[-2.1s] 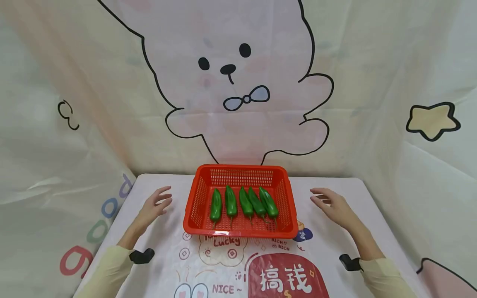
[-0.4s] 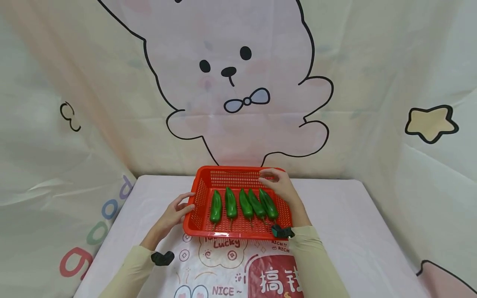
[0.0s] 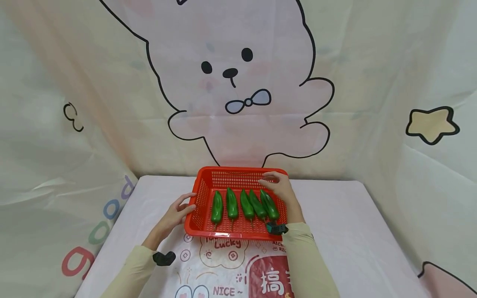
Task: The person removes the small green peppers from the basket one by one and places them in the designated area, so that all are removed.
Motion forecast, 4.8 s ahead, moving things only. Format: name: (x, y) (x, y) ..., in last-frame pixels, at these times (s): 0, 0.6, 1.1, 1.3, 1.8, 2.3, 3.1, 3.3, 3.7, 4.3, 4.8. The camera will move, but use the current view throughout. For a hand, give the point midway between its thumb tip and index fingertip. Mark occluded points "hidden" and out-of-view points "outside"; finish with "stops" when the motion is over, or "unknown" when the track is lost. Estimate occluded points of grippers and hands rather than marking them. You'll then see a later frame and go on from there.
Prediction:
small green pepper: (270, 206) (270, 206) (270, 206) (270, 206) (270, 206) (268, 207) (265, 206) (263, 204) (257, 200) (253, 190) (250, 188)
right hand: (264, 179) (262, 186) (261, 189) (261, 191) (262, 194) (263, 195) (261, 192) (261, 190) (259, 188) (257, 178) (255, 175)

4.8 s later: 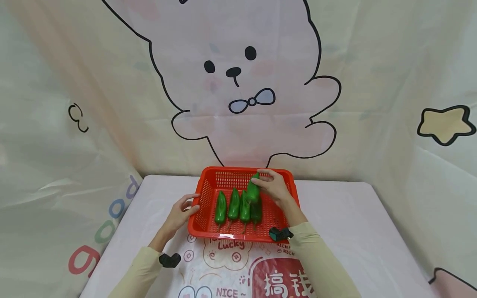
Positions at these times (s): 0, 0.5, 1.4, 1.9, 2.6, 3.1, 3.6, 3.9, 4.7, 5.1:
small green pepper: (253, 189) (259, 189) (288, 189) (300, 193) (317, 193) (313, 198) (308, 200) stops
right hand: (259, 176) (265, 176) (294, 175) (307, 178) (324, 178) (318, 185) (310, 188) (308, 189) (309, 187) (316, 187)

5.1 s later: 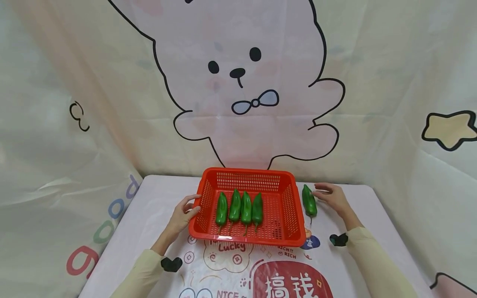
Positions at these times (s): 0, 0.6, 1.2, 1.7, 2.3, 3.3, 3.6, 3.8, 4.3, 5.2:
right hand: (318, 189) (324, 188) (314, 188) (294, 182) (272, 180) (255, 184) (257, 185) (259, 186) (260, 193) (258, 201)

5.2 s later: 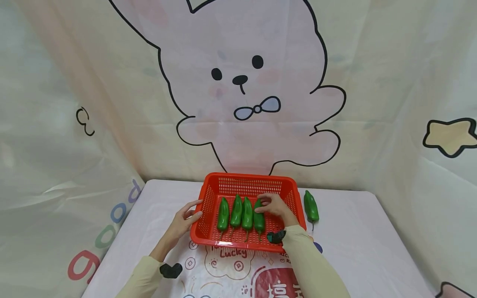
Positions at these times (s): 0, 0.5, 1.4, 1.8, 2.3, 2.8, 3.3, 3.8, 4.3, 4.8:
small green pepper: (259, 216) (259, 216) (260, 208) (259, 203) (259, 197) (258, 192) (259, 194) (264, 194) (269, 193) (277, 192)
right hand: (260, 206) (260, 203) (261, 194) (262, 189) (264, 184) (266, 177) (265, 178) (269, 178) (273, 177) (280, 177)

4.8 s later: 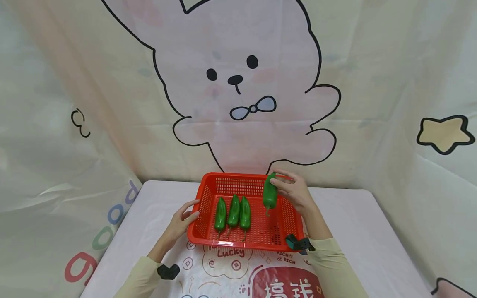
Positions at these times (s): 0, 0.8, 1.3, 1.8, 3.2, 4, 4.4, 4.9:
small green pepper: (270, 191) (258, 208) (258, 208) (258, 208) (252, 210) (254, 207) (252, 198) (248, 194)
right hand: (277, 176) (287, 180) (285, 182) (271, 184) (252, 204) (254, 200) (253, 191) (251, 187)

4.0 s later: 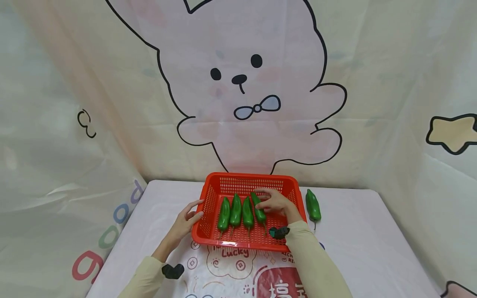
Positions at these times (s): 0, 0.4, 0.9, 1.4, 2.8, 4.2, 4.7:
small green pepper: (259, 208) (256, 199) (253, 195) (258, 196) (282, 198) (323, 200) (328, 204)
right hand: (258, 200) (257, 191) (255, 187) (258, 186) (286, 184) (330, 190) (334, 194)

